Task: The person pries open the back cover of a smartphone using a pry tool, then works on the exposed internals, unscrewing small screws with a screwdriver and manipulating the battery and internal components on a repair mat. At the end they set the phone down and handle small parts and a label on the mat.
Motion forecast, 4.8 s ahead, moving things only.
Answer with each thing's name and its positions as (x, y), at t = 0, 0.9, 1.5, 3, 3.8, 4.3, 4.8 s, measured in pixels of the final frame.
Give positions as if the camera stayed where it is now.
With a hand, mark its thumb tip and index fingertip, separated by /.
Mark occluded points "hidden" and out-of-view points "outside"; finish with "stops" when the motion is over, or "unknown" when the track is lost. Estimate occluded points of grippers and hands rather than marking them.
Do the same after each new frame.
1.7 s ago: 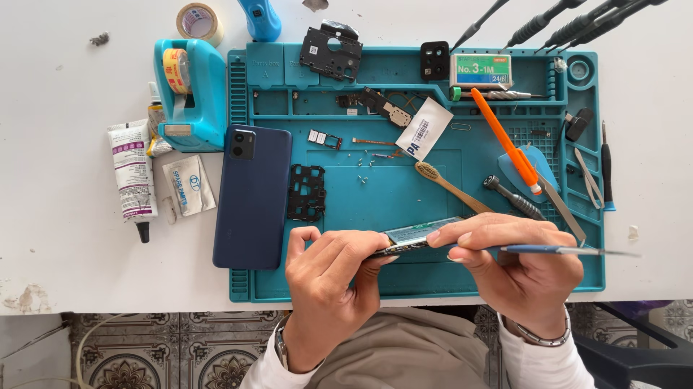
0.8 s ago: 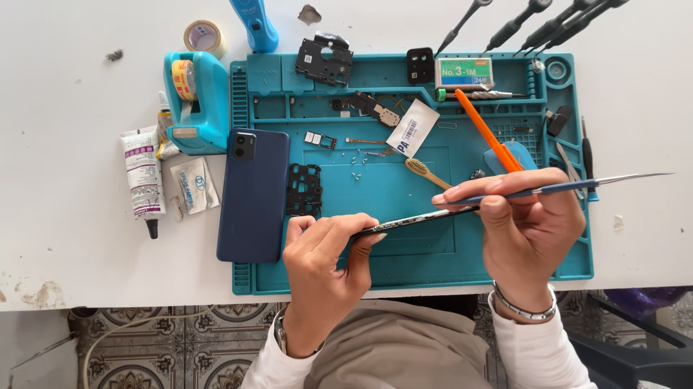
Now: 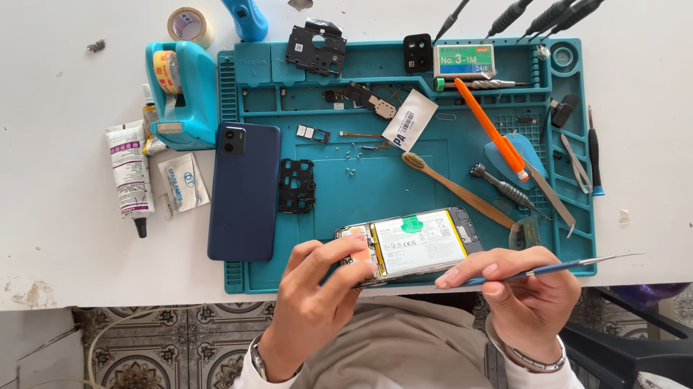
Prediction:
opened smartphone with exposed battery: (409, 246) (409, 243) (403, 247) (393, 265) (391, 269) (378, 262) (373, 241)
blue-handled metal pry tool: (547, 269) (553, 267) (552, 270) (533, 317) (528, 323) (516, 303) (489, 270)
left hand: (352, 278)/(367, 263) (361, 276)/(363, 235) (344, 276)/(358, 239) (334, 294)/(343, 252) (340, 286)/(342, 250) (333, 281)/(333, 260) (359, 252)/(339, 241)
right hand: (492, 280)/(494, 266) (495, 275)/(498, 260) (487, 277)/(493, 259) (469, 304)/(490, 282) (454, 307)/(476, 286) (441, 287)/(460, 271) (402, 249)/(417, 233)

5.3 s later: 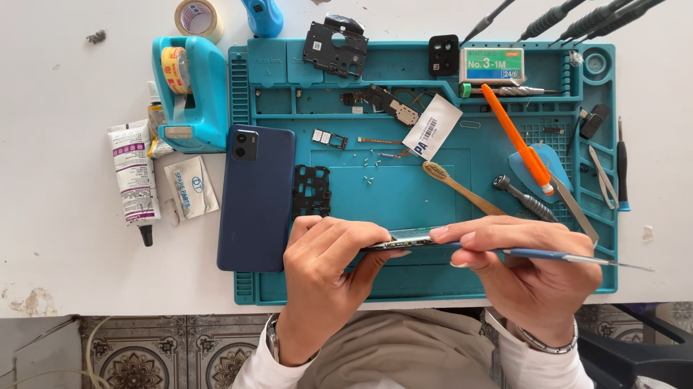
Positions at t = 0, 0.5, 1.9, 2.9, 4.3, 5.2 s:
blue-handled metal pry tool: (547, 255) (550, 260) (551, 273) (553, 274) (551, 274) (550, 269)
left hand: (399, 244)/(383, 240) (395, 246)/(383, 240) (390, 258)/(377, 248) (390, 255)/(381, 245) stops
right hand: (457, 241)/(474, 231) (464, 248)/(480, 232) (455, 261)/(469, 249) (457, 262)/(473, 245) (453, 260)/(469, 244) (454, 255)/(471, 243)

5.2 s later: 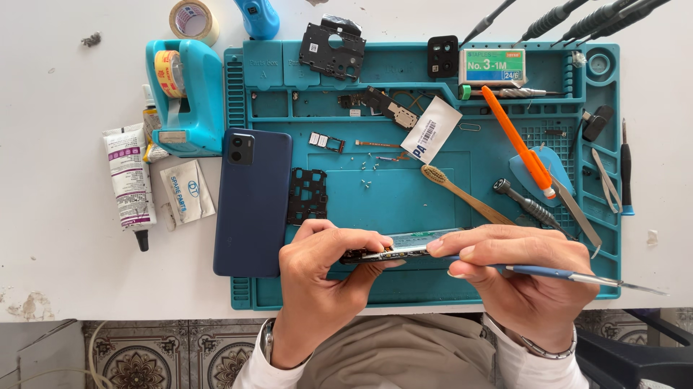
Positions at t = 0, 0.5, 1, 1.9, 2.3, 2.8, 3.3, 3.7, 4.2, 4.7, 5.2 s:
opened smartphone with exposed battery: (416, 244) (416, 244) (416, 244) (424, 242) (404, 238) (395, 213) (393, 201) (394, 206) (390, 209) (389, 214) (387, 218)
blue-handled metal pry tool: (552, 272) (552, 272) (552, 273) (670, 290) (466, 281) (456, 278) (457, 271) (457, 285) (426, 250) (424, 253) (435, 247)
left hand: (387, 253)/(378, 245) (388, 252)/(379, 245) (387, 252)/(378, 245) (382, 253)/(373, 249) (358, 260)/(358, 260) (355, 256)/(354, 235) (354, 242)/(356, 225) (391, 244)/(368, 188) (393, 238)/(371, 189) (394, 242)/(376, 199) (395, 239)/(363, 198)
right hand: (455, 257)/(473, 245) (456, 257)/(473, 246) (457, 259)/(472, 246) (589, 265)/(580, 243) (449, 273)/(455, 238) (445, 238)/(435, 210) (438, 230)/(431, 200) (420, 236)/(428, 194) (400, 231)/(398, 188) (399, 230)/(397, 190) (412, 223)/(413, 190)

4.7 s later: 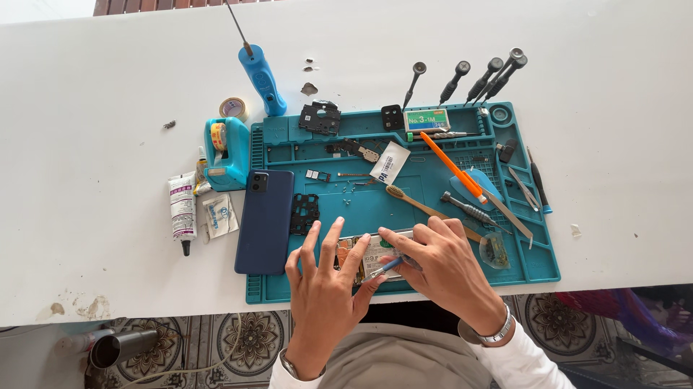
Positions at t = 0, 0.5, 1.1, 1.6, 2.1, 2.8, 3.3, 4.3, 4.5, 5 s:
blue-handled metal pry tool: (394, 264) (402, 258) (457, 193) stops
black perforated motherboard cover: (304, 213) (304, 213) (304, 213) (304, 213) (306, 210) (335, 239) (367, 250) (358, 252) (347, 255) (344, 257)
left hand: (384, 275)/(366, 240) (383, 272)/(356, 239) (380, 266)/(342, 227) (322, 261)/(299, 232) (318, 229)/(304, 216) (307, 239)/(305, 233) (347, 260)/(339, 228) (330, 251)/(324, 233) (319, 251)/(316, 245) (326, 281)/(322, 255)
right hand: (389, 267)/(383, 233) (399, 260)/(396, 231) (460, 228)/(470, 192) (404, 283)/(413, 227) (401, 276)/(412, 225) (380, 273)/(400, 214) (381, 257)/(363, 235) (365, 277)/(363, 230) (360, 276)/(355, 230) (352, 280)/(350, 246)

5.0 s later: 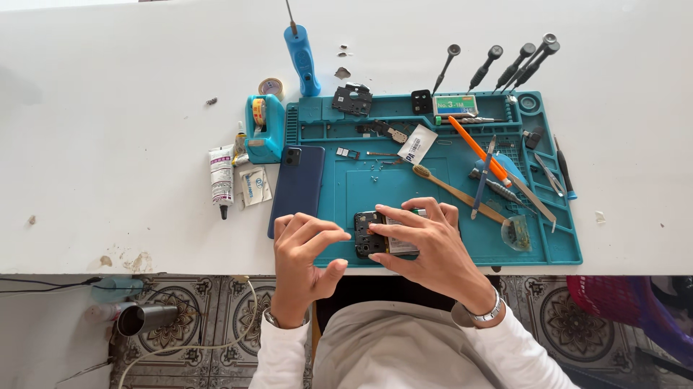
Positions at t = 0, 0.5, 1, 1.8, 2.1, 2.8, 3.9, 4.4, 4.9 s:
opened smartphone with exposed battery: (403, 236) (401, 231) (405, 228) (406, 228) (403, 229) (406, 231) (406, 253) (411, 264) (414, 266)
black perforated motherboard cover: (370, 234) (370, 234) (368, 233) (365, 231) (365, 232) (367, 234) (378, 279) (381, 288) (376, 290)
left hand: (352, 258)/(347, 235) (368, 248)/(359, 221) (368, 250)/(360, 220) (368, 251)/(358, 212) (365, 250)/(360, 215) (366, 252)/(363, 214) (393, 304)/(378, 268) (393, 318)/(383, 276) (394, 320)/(360, 283)
right hand: (373, 263)/(372, 230) (377, 263)/(371, 233) (388, 276)/(384, 258) (378, 276)/(376, 258) (377, 268)/(379, 256) (373, 254)/(374, 240) (399, 309)/(397, 270) (397, 320)/(397, 284) (393, 334)/(398, 284)

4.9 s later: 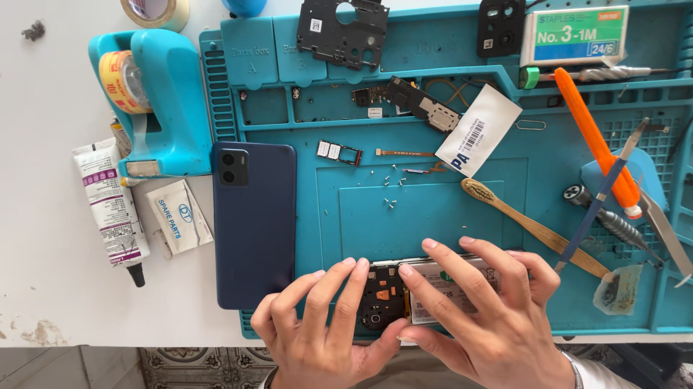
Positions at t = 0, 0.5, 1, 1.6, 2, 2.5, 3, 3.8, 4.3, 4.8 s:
opened smartphone with exposed battery: (444, 290) (440, 292) (448, 292) (447, 287) (446, 286) (444, 289) (445, 284) (447, 282) (442, 281) (437, 269)
black perforated motherboard cover: (382, 296) (385, 299) (390, 298) (391, 294) (391, 291) (393, 291) (393, 289) (393, 287) (391, 288) (382, 271)
left hand: (403, 316)/(359, 265) (411, 337)/(363, 272) (414, 333)/(377, 274) (417, 325)/(378, 261) (413, 321)/(376, 260) (420, 332)/(370, 260) (420, 322)/(393, 268) (412, 308)/(398, 263) (407, 306)/(396, 261) (378, 309)/(366, 246)
right hand: (402, 335)/(411, 273) (402, 346)/(410, 272) (406, 347)/(414, 278) (407, 339)/(412, 266) (397, 330)/(413, 264) (413, 281)/(418, 261) (420, 297)/(417, 270) (429, 293)/(417, 270) (425, 295)/(411, 270) (409, 308)/(409, 250)

